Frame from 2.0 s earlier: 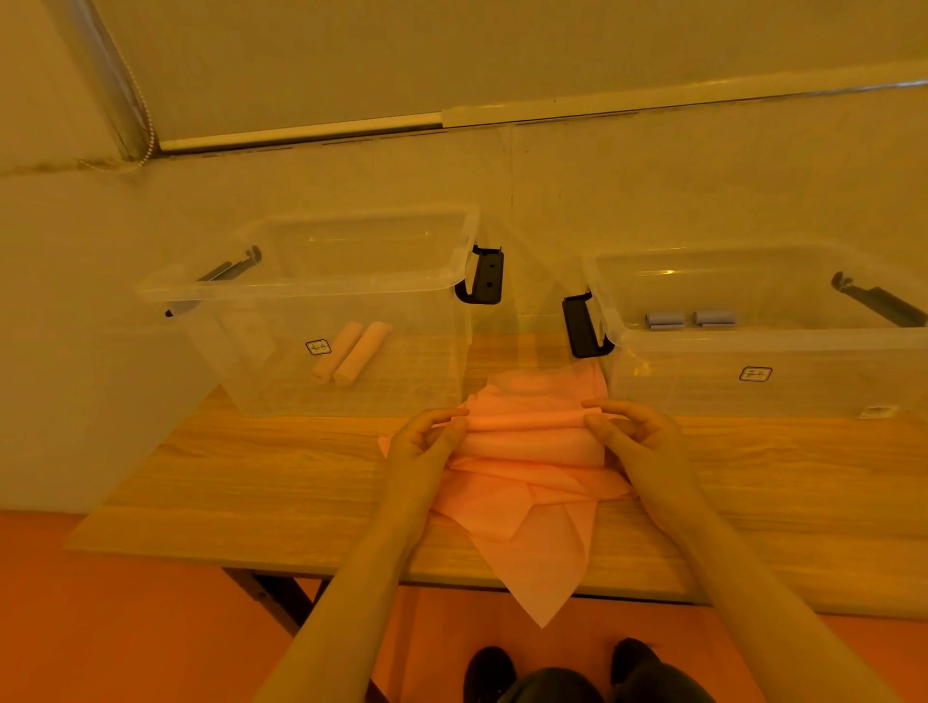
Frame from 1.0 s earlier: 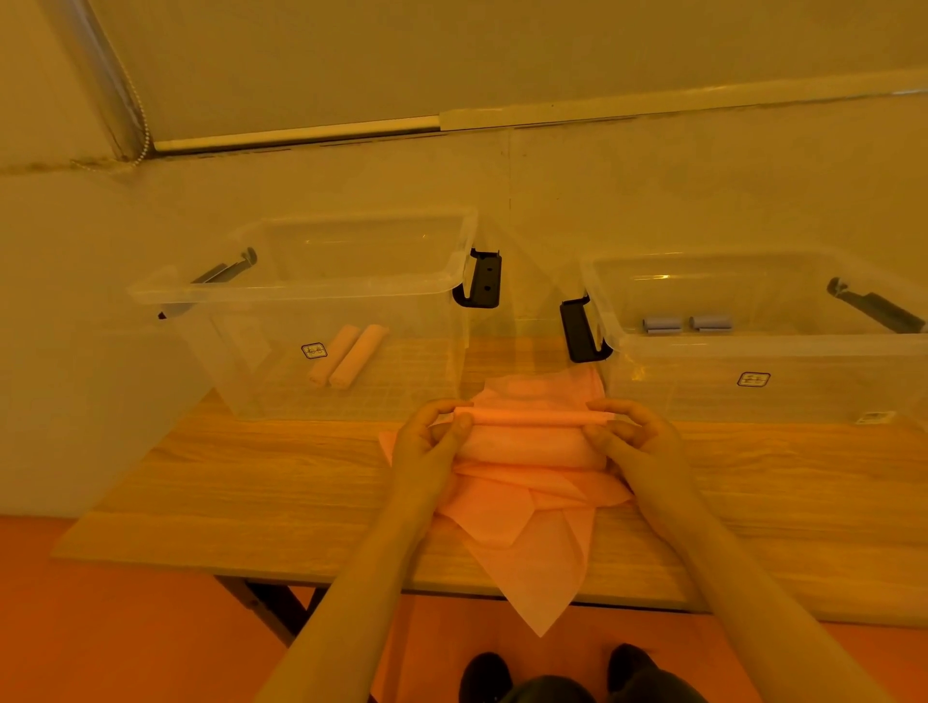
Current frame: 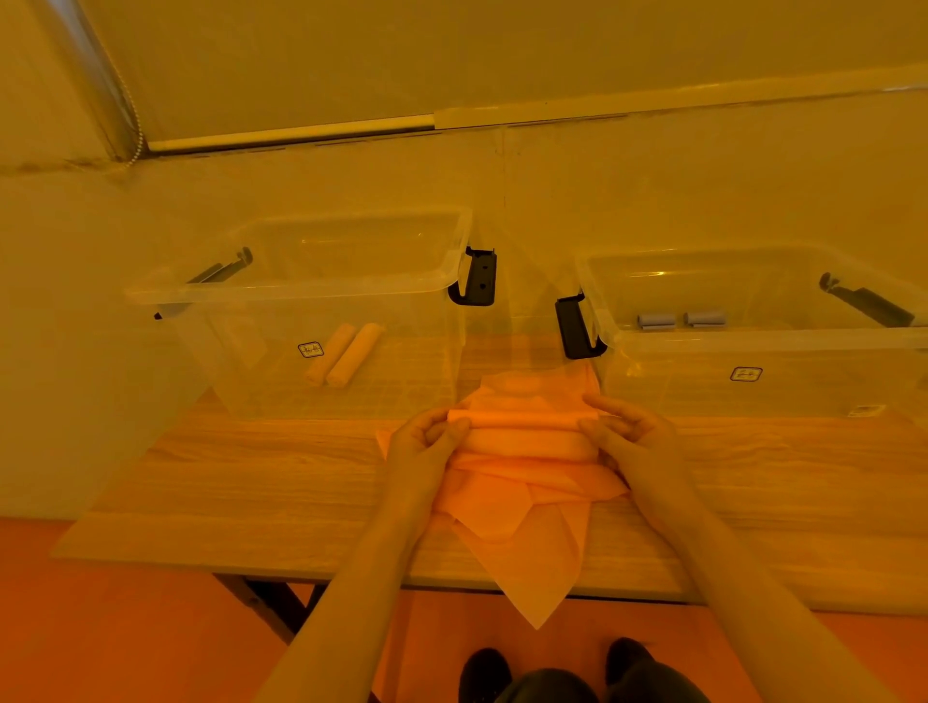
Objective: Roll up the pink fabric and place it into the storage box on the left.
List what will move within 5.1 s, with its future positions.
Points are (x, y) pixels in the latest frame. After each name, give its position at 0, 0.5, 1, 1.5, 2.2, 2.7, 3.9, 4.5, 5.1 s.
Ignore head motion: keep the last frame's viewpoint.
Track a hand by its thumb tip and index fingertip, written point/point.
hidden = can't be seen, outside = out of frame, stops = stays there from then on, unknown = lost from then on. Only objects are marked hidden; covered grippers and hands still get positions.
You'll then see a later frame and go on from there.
pink fabric: (522, 464) (525, 467) (523, 466) (524, 467) (525, 467) (523, 467) (526, 458) (540, 443) (544, 426)
left hand: (465, 419)/(466, 408) (462, 413)/(468, 414) (466, 416)/(468, 416) (465, 419)/(468, 408) (463, 415)/(466, 405) (462, 417)/(465, 400) (467, 399)/(471, 386) (485, 330)/(488, 327) (491, 288)/(496, 281)
right hand: (580, 418)/(580, 392) (585, 414)/(580, 408) (583, 418)/(581, 411) (590, 410)/(583, 433) (590, 414)/(579, 395) (579, 425)/(577, 405) (585, 409)/(587, 388) (613, 351)/(614, 328) (633, 300)/(631, 282)

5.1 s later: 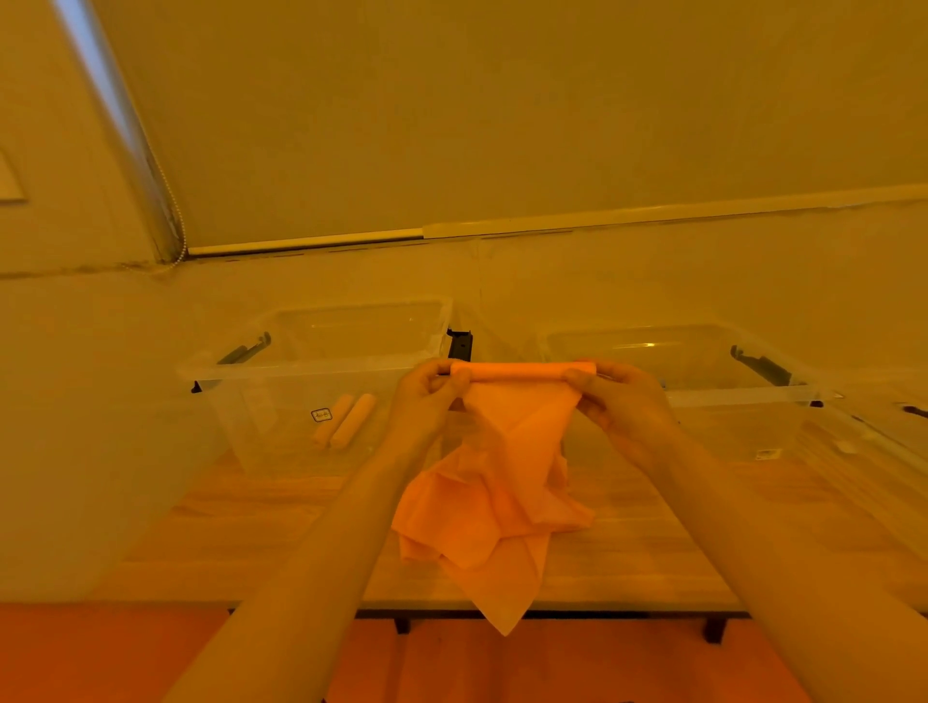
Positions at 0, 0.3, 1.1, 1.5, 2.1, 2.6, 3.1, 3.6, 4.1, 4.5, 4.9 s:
pink fabric: (508, 473) (516, 452) (516, 459) (512, 472) (520, 477) (512, 481) (513, 489) stops
left hand: (464, 368)/(468, 362) (475, 308)/(476, 306) (461, 320)/(462, 319) (452, 359)/(457, 359) (459, 355)/(464, 357) (453, 358)/(462, 353) (457, 375)/(469, 369) (460, 371)/(470, 369) (459, 372)/(470, 369) (463, 371)/(474, 361) (460, 374)/(475, 383)
right hand: (568, 375)/(567, 362) (581, 301)/(589, 280) (568, 333)/(562, 326) (548, 363)/(548, 352) (559, 348)/(549, 354) (550, 366)/(540, 362) (549, 376)/(544, 372) (556, 376)/(560, 356) (554, 380)/(550, 365) (551, 381)/(548, 371) (552, 389)/(547, 373)

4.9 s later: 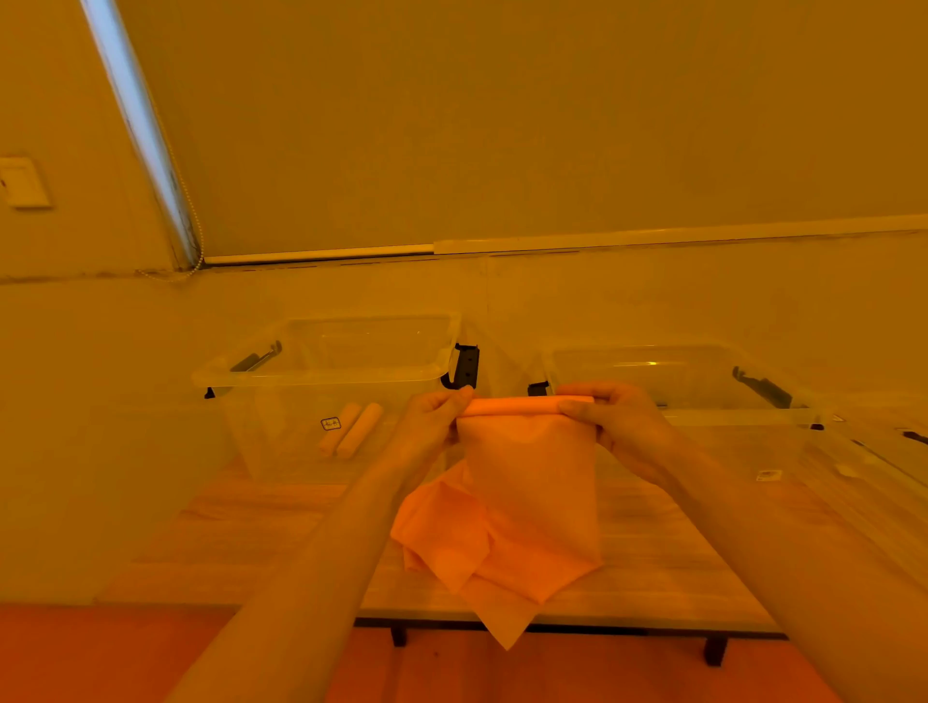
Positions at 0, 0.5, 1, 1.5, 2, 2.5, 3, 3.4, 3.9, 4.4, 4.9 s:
left hand: (469, 388)/(484, 398) (471, 395)/(478, 401) (475, 402)/(482, 400) (474, 405)/(477, 387) (466, 406)/(470, 395) (466, 411)/(468, 400) (468, 417)/(472, 396) stops
right hand: (558, 405)/(554, 390) (568, 407)/(562, 393) (565, 407)/(562, 393) (571, 411)/(569, 400) (568, 415)/(569, 397) (569, 415)/(564, 406) (569, 426)/(563, 409) (568, 419)/(564, 408) (567, 425)/(561, 408) (559, 427)/(557, 414) (562, 434)/(556, 418)

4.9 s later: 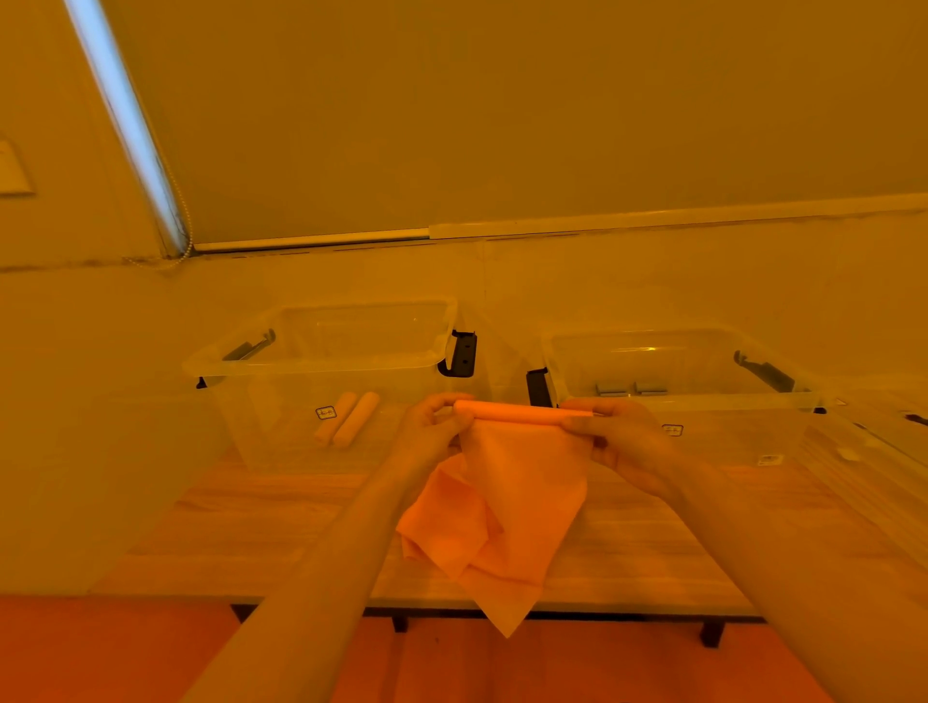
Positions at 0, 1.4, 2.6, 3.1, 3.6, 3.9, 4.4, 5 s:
pink fabric: (509, 494) (507, 493) (503, 476) (496, 421) (503, 453) (495, 481) (488, 503) (495, 500)
left hand: (471, 409)/(474, 393) (471, 405)/(474, 399) (470, 367)/(477, 356) (474, 237)/(481, 224) (465, 300)/(472, 281) (465, 351)/(469, 340) (466, 394)/(470, 384) (460, 383)/(462, 372)
right hand: (562, 421)/(556, 404) (563, 417)/(558, 404) (574, 374)/(568, 372) (593, 248)/(587, 241) (570, 309)/(565, 296) (559, 371)/(554, 352) (556, 403)/(555, 391) (554, 394)/(549, 393)

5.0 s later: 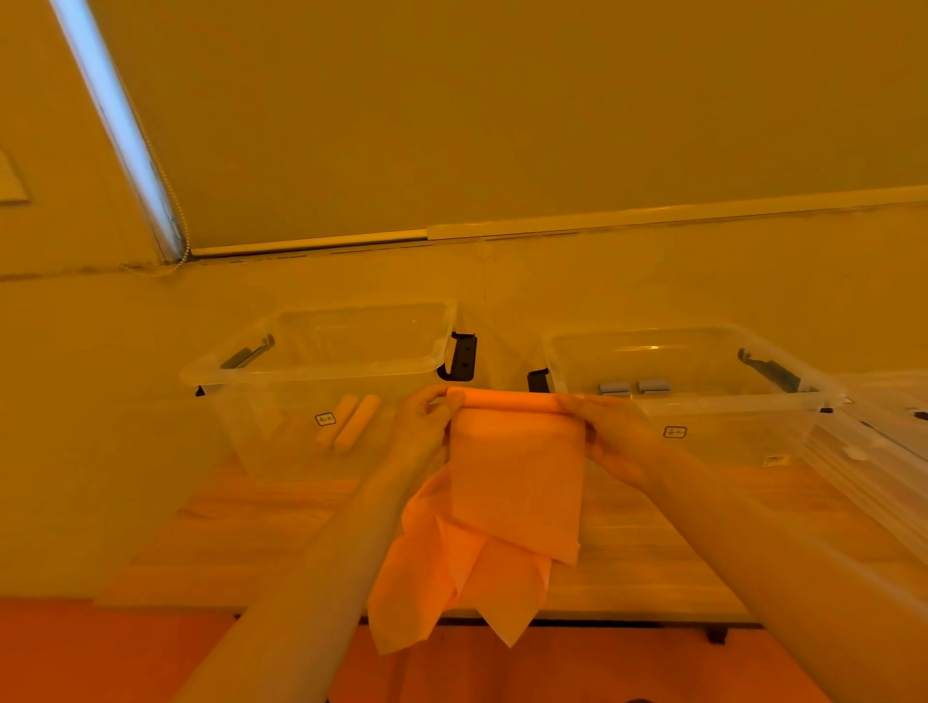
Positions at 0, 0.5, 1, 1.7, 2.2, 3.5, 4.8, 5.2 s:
left hand: (458, 389)/(460, 377) (463, 392)/(471, 387) (462, 397)/(466, 396) (459, 401)/(463, 399) (458, 403)/(466, 409) (460, 399)/(463, 399) (452, 411)/(450, 386) (466, 428)/(452, 389)
right hand: (554, 399)/(549, 398) (565, 394)/(559, 395) (559, 403)/(550, 398) (554, 405)/(547, 400) (555, 412)/(550, 404) (553, 418)/(547, 410) (561, 409)/(554, 414) (556, 410)/(558, 413)

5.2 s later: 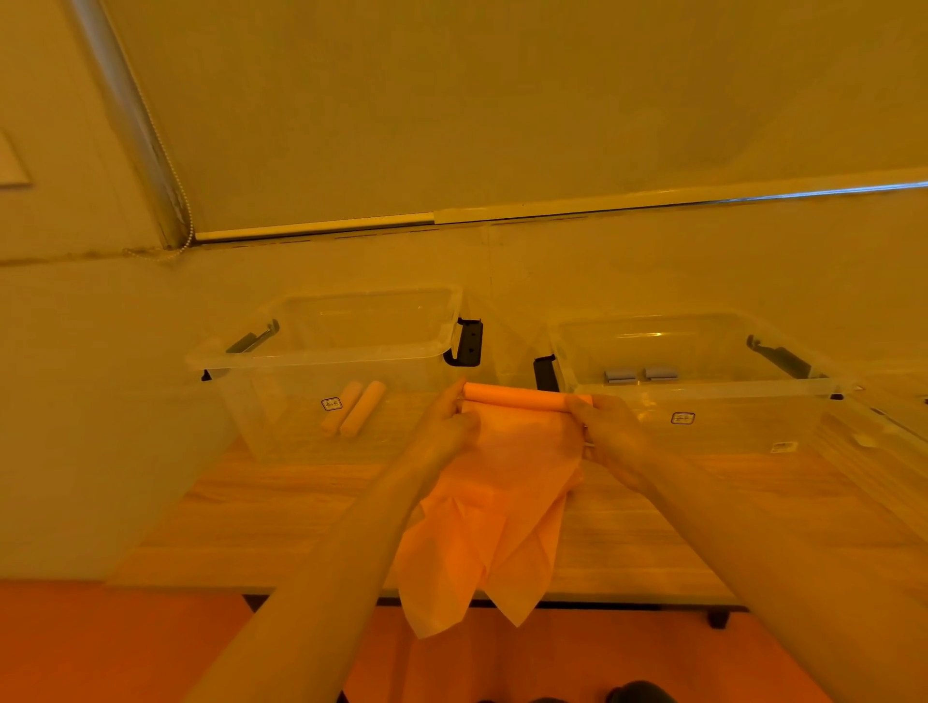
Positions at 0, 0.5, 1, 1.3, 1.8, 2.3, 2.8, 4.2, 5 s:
left hand: (474, 412)/(459, 374) (487, 410)/(462, 384) (491, 413)/(474, 383) (473, 392)/(463, 382) (463, 385)/(460, 380) (466, 383)/(468, 380) (466, 394)/(457, 390) (465, 373)/(445, 389) (453, 379)/(449, 380)
right hand: (565, 395)/(566, 398) (562, 388)/(562, 389) (565, 390)/(564, 390) (567, 389)/(571, 385) (554, 404)/(554, 382) (557, 403)/(565, 399) (560, 403)/(563, 391) (563, 403)/(563, 381) (554, 404)/(553, 394)

